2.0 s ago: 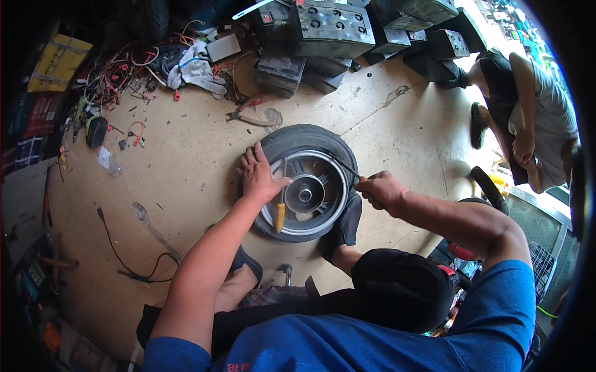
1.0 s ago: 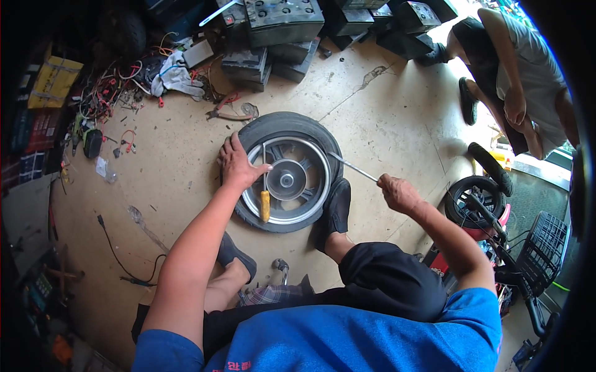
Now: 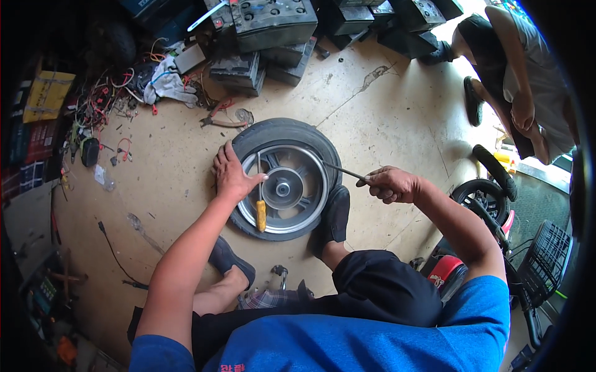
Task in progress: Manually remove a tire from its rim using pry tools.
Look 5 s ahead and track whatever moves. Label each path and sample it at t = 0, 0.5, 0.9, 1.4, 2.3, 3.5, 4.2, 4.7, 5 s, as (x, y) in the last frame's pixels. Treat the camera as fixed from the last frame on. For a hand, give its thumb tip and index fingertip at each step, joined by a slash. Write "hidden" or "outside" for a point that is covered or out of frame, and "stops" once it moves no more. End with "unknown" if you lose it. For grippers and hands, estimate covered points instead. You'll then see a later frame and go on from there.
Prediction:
black rubber tire: (281, 179) (277, 181) (274, 180) (281, 174) (226, 181) (225, 182) (268, 194) (268, 192) (263, 210)
silver wheel rim: (282, 188) (278, 188) (274, 185) (279, 178) (239, 182) (235, 180) (279, 202) (278, 200) (271, 216)
steel pry bar: (352, 174) (320, 190) (303, 195) (361, 170) (275, 186) (238, 207) (377, 207) (309, 261) (306, 225)
yellow-handled pry bar: (261, 195) (248, 217) (237, 229) (247, 231) outside stops
left hand: (260, 177)/(226, 142) (259, 175)/(224, 142) (257, 172)/(222, 140) (252, 165)/(224, 138) (205, 173)/(184, 168) (200, 185)/(176, 176) (248, 200)/(211, 166) (241, 199)/(222, 169) (261, 185)/(241, 155)
right hand: (366, 177)/(360, 186) (315, 187)/(319, 197) (298, 234)/(303, 226) (373, 202)/(370, 192) (282, 202)/(288, 197) (251, 237)/(253, 227) (369, 243)/(370, 216) (335, 275)/(325, 260) (297, 267)/(302, 259)

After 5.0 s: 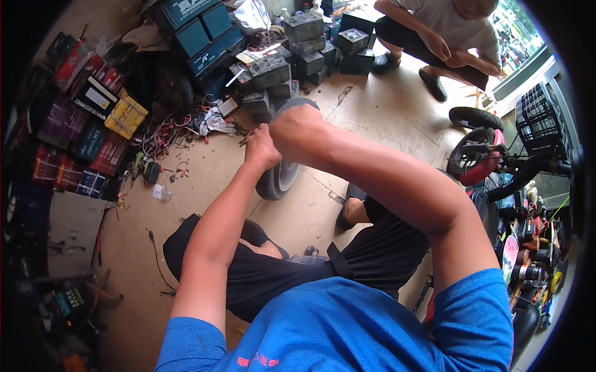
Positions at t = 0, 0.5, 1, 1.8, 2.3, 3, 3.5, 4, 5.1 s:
black rubber tire: (281, 169) (277, 143) (302, 135) (266, 164) (257, 163) (271, 158) (260, 162) (269, 160) (281, 155)
silver wheel rim: (288, 173) (286, 150) (308, 143) (263, 176) (256, 174) (266, 173) (259, 172) (266, 168) (282, 166)
steel pry bar: (303, 151) (303, 147) (335, 157) (284, 151) (277, 135) (296, 132) (284, 135) (271, 175) (289, 149)
left hand: (277, 148)/(263, 132) (277, 142)/(257, 117) (280, 147)/(264, 124) (254, 154)/(250, 136) (247, 151)/(241, 134) (257, 149)/(256, 133) (248, 152)/(241, 134) (255, 163)/(240, 137) (265, 151)/(259, 127)
right hand: (292, 146)/(295, 145) (318, 165)/(316, 153) (311, 170)/(310, 176) (305, 158)/(300, 154) (291, 138)/(291, 138) (311, 130)/(312, 132) (293, 144)/(300, 143) (264, 182)/(263, 191) (306, 157)/(305, 156)

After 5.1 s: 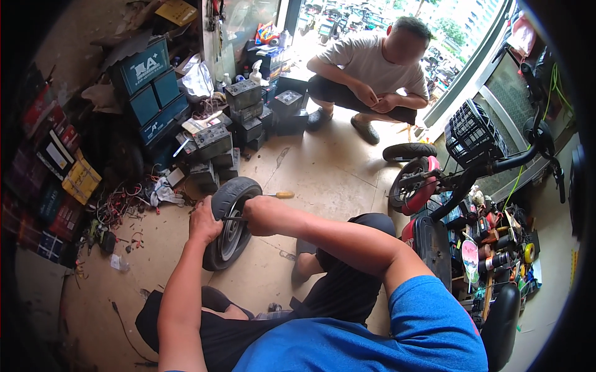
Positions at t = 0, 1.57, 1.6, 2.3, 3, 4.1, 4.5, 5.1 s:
black rubber tire: (231, 223) (220, 215) (218, 217) (214, 230) (209, 225) (230, 216) (210, 231) (213, 231)
silver wheel rim: (233, 233) (226, 220) (223, 224) (214, 241) (210, 233) (232, 229) (212, 240) (215, 240)
steel pry bar: (238, 219) (251, 224) (251, 226) (239, 220) (223, 221) (247, 220) (234, 221) (236, 226)
left hand: (216, 221)/(208, 198) (214, 227)/(195, 210) (214, 225)/(196, 208) (204, 227)/(186, 201) (197, 220)/(180, 197) (229, 225)/(204, 202) (204, 226)/(190, 204) (205, 230)/(184, 199)
right hand: (255, 224)/(253, 223) (239, 246)/(239, 248) (241, 246)/(242, 249) (262, 224)/(253, 218) (245, 238)/(235, 223) (246, 238)/(255, 240) (251, 242)/(252, 236) (255, 235)/(246, 227)

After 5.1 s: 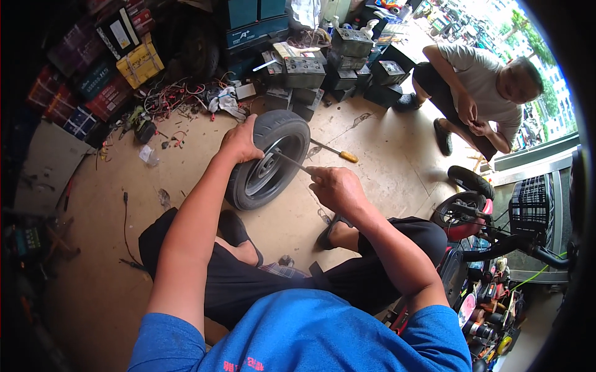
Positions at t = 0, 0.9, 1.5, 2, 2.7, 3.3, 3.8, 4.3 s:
black rubber tire: (268, 160) (268, 160) (252, 156) (272, 154) (273, 168) (280, 171) (283, 176) (296, 169)
silver wheel rim: (265, 170) (265, 168) (249, 161) (270, 159) (271, 173) hidden hidden (274, 169)
steel pry bar: (300, 166) (289, 152) (260, 159) (285, 170) (323, 196) (320, 133) (294, 120) (294, 112)
left hand: (260, 156)/(252, 116) (258, 153)/(255, 114) (234, 153)/(225, 109) (250, 146)/(254, 108) (273, 164)/(255, 130) (293, 153)/(275, 142) (290, 154)/(278, 155) (299, 160)/(295, 150)
right hand: (316, 185)/(309, 172) (308, 166)/(307, 162) (276, 179)/(277, 176) (273, 191)/(277, 189) (312, 211)/(310, 210) (308, 149)/(310, 149) (293, 141)/(296, 142) (294, 132)/(302, 131)

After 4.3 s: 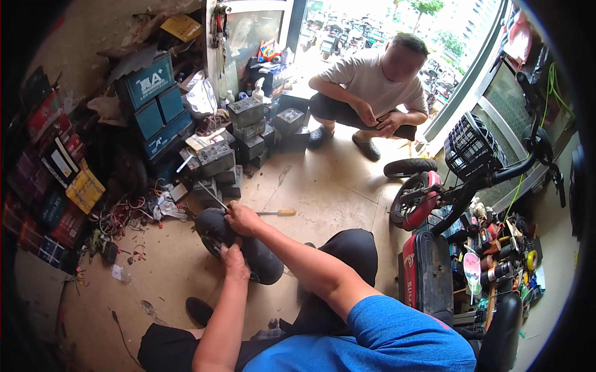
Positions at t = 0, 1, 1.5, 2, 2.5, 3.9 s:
black rubber tire: (239, 246) (225, 251) (229, 254) (220, 248) (233, 236) (236, 240)
silver wheel rim: (222, 253) (217, 263) (235, 268) (230, 260) (230, 252) (236, 256)
steel pry bar: (217, 199) (218, 225) (231, 225) (228, 209) (256, 265) (252, 263)
left hand: (238, 238)/(232, 230) (245, 253)/(240, 250) (234, 254)/(215, 257) (216, 242)/(206, 239) (226, 234)/(219, 234) (229, 242)/(221, 243)
right hand: (224, 215)/(231, 212) (236, 243)/(239, 237) (248, 243)/(252, 235) (244, 234)/(246, 224) (268, 283)/(271, 276) (256, 278)/(261, 270)

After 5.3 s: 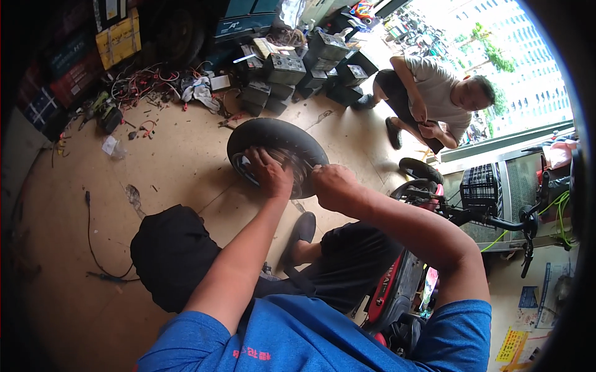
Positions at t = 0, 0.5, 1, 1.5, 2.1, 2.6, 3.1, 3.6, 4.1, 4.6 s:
black rubber tire: (279, 156) (273, 160) (289, 169) (281, 169) (258, 167) (260, 159) (281, 150) (282, 156) (273, 143) (277, 145)
silver wheel rim: (271, 171) (261, 173) (270, 172) (253, 165) (231, 157) (231, 150) (254, 145) (260, 155) (251, 147) (257, 150)
steel pry bar: (309, 166) (313, 169) (318, 171) (303, 174) (274, 168) (281, 148) (297, 165) (299, 190) (290, 192) (296, 156)
left hand: (286, 160)/(260, 150) (278, 161)/(271, 166) (277, 168)/(269, 174) (257, 153)/(253, 155) (233, 133)/(226, 144) (239, 121)/(229, 134) (250, 129)/(244, 141) (254, 146)/(249, 155) (249, 138)/(244, 148) (255, 140)/(249, 151)
right hand: (324, 192)/(322, 185) (306, 190)/(310, 183) (342, 184)/(334, 173) (327, 184)/(324, 182) (298, 181)/(298, 182) (306, 159)/(305, 162) (325, 170)/(328, 169) (320, 190)/(321, 192) (308, 189)/(309, 190) (319, 163)/(312, 153)

